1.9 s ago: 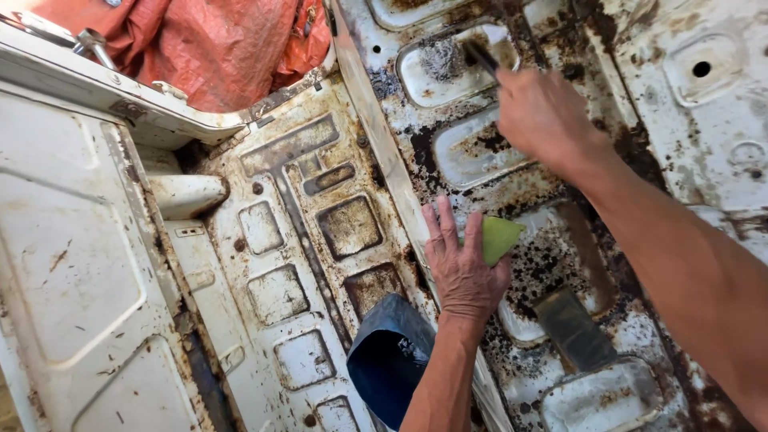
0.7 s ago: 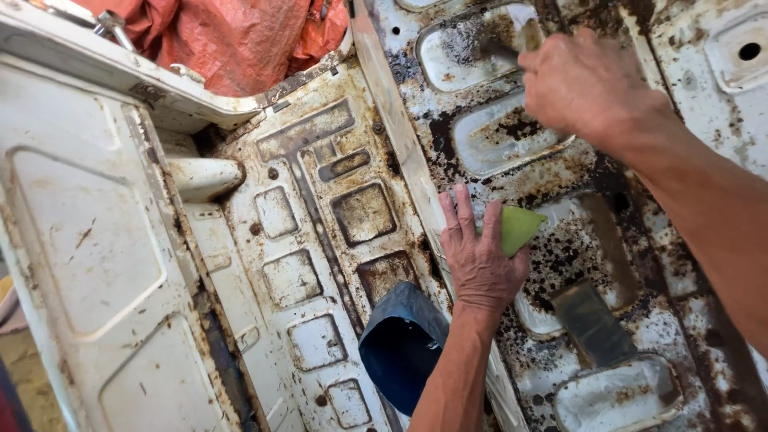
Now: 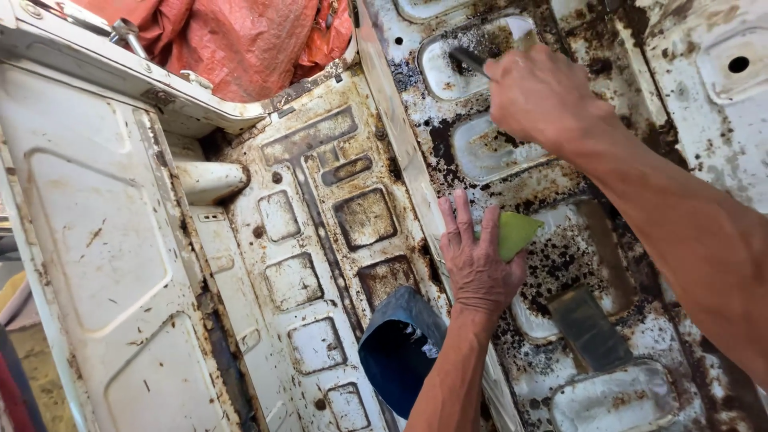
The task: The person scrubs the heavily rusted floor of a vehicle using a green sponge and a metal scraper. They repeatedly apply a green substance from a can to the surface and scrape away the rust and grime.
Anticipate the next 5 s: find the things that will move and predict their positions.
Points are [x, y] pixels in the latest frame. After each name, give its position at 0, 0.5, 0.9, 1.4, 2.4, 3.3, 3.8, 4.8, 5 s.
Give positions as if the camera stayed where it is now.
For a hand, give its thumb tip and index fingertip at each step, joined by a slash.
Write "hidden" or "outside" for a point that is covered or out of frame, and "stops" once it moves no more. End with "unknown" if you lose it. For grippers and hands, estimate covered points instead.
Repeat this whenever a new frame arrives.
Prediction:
black-handled wire brush: [478, 64] [475, 106] [468, 122] [437, 98] [436, 99] [435, 69] [472, 71] [568, 152] [570, 151]
left hand: [522, 248]/[497, 207] [520, 250]/[495, 206] [524, 255]/[496, 204] [528, 251]/[502, 210] [524, 250]/[501, 209] [523, 247]/[497, 203] [525, 247]/[500, 200] [525, 234]/[499, 203] [518, 250]/[491, 223]
right hand: [509, 90]/[507, 96] [497, 103]/[498, 122] [482, 155]/[463, 142] [465, 131]/[452, 130] [451, 122]/[438, 103] [452, 97]/[438, 77] [485, 120]/[482, 130] [568, 191]/[584, 164] [572, 182]/[580, 167]

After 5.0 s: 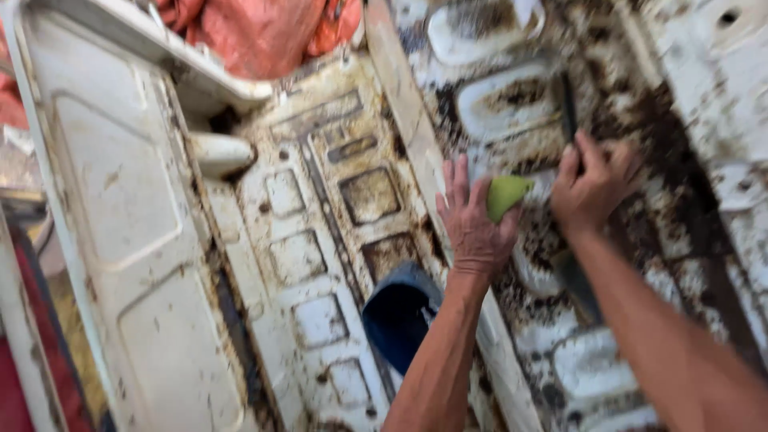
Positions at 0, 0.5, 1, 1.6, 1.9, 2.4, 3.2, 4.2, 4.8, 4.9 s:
green sponge: [506, 196] [442, 250] [395, 291] [432, 139] [454, 49] [540, 284] [519, 211] stops
black-handled wire brush: [569, 118] [572, 109] [608, 90] [620, 76] [615, 88] [600, 108] [611, 53] outside [641, 81] [670, 180]
left hand: [518, 208]/[492, 182] [418, 311]/[416, 309] [412, 292]/[395, 266] [456, 53]/[439, 68] [472, 57]/[449, 59] [531, 301]/[543, 261] [521, 230]/[516, 189] [524, 225]/[514, 191] [526, 219]/[516, 187] [527, 217]/[517, 188]
right hand: [570, 148]/[578, 134] [564, 137]/[581, 129] [561, 140]/[581, 130] [554, 144]/[577, 133] [553, 145]/[578, 137] [561, 142]/[570, 140] [586, 101]/[588, 131] [582, 19]/[573, 48] [621, 151]/[607, 182] [652, 240]/[641, 260]

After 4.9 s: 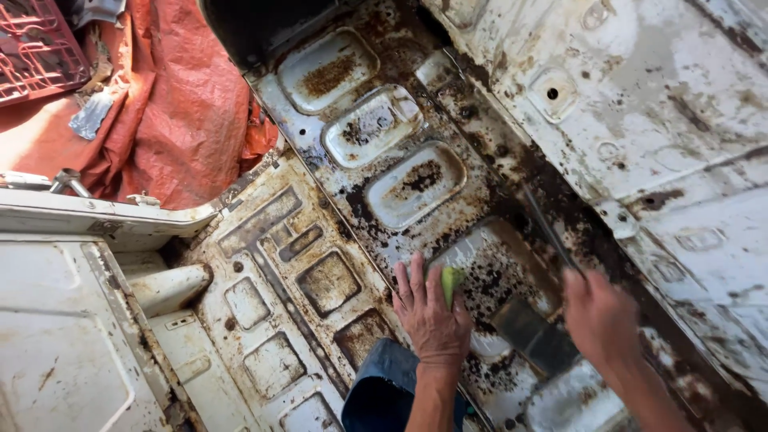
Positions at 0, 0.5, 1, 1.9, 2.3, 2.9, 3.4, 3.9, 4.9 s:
green sponge: [450, 283] [446, 282] [455, 368] [427, 316] [427, 305] stops
black-handled wire brush: [552, 235] [675, 414] [693, 427] stops
dark rectangular scouring pad: [534, 335] [534, 335] [522, 340] [530, 242] [538, 232] [523, 384] [591, 321] [575, 287] [524, 389]
left hand: [457, 287]/[439, 264] [455, 285]/[435, 266] [479, 367]/[439, 351] [441, 311]/[399, 297] [439, 309]/[399, 296] [440, 307]/[405, 297] [435, 310]/[401, 297] [441, 307]/[403, 297] [442, 307]/[402, 296]
right hand: [570, 276]/[570, 295] outside [510, 345]/[508, 325] [529, 257]/[525, 241] [527, 252]/[527, 237] [507, 383]/[510, 369] [556, 333]/[559, 319] [561, 305]/[558, 289] [512, 394]/[515, 377]

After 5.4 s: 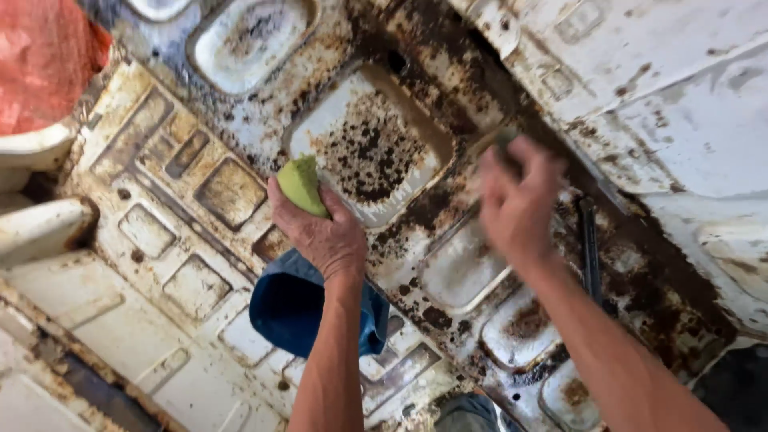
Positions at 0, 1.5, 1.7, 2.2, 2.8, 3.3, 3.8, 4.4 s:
green sponge: [301, 185] [404, 287] [406, 287] [410, 285] [415, 289] [413, 288] [413, 282] [416, 278]
dark rectangular scouring pad: [505, 151] [459, 209] [416, 194] [354, 111] [371, 112] [371, 144] [365, 145] [348, 138]
left hand: [319, 189]/[266, 178] [421, 285]/[373, 279] [425, 289]/[373, 283] [426, 281]/[373, 282] [426, 281]/[377, 280] [429, 285]/[383, 280] [431, 275]/[382, 274] [433, 279]/[391, 266]
right hand: [468, 180]/[468, 181] [456, 246]/[452, 216] [412, 224]/[403, 199] [355, 153]/[351, 124] [361, 151]/[354, 126] [373, 170]/[359, 145] [360, 174]/[356, 147] [353, 165]/[345, 140]

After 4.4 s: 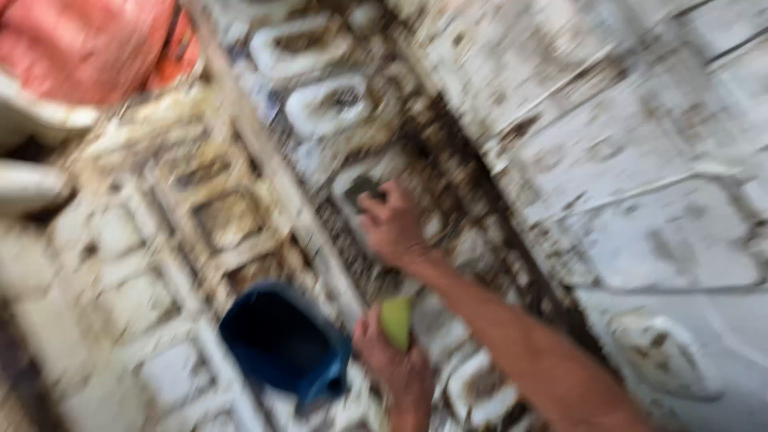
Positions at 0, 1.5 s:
green sponge: [395, 322] [442, 387]
dark rectangular scouring pad: [365, 193] [381, 291]
left hand: [409, 327]/[376, 305] [452, 398]/[420, 368]
right hand: [366, 213]/[366, 192] [508, 299]/[517, 275]

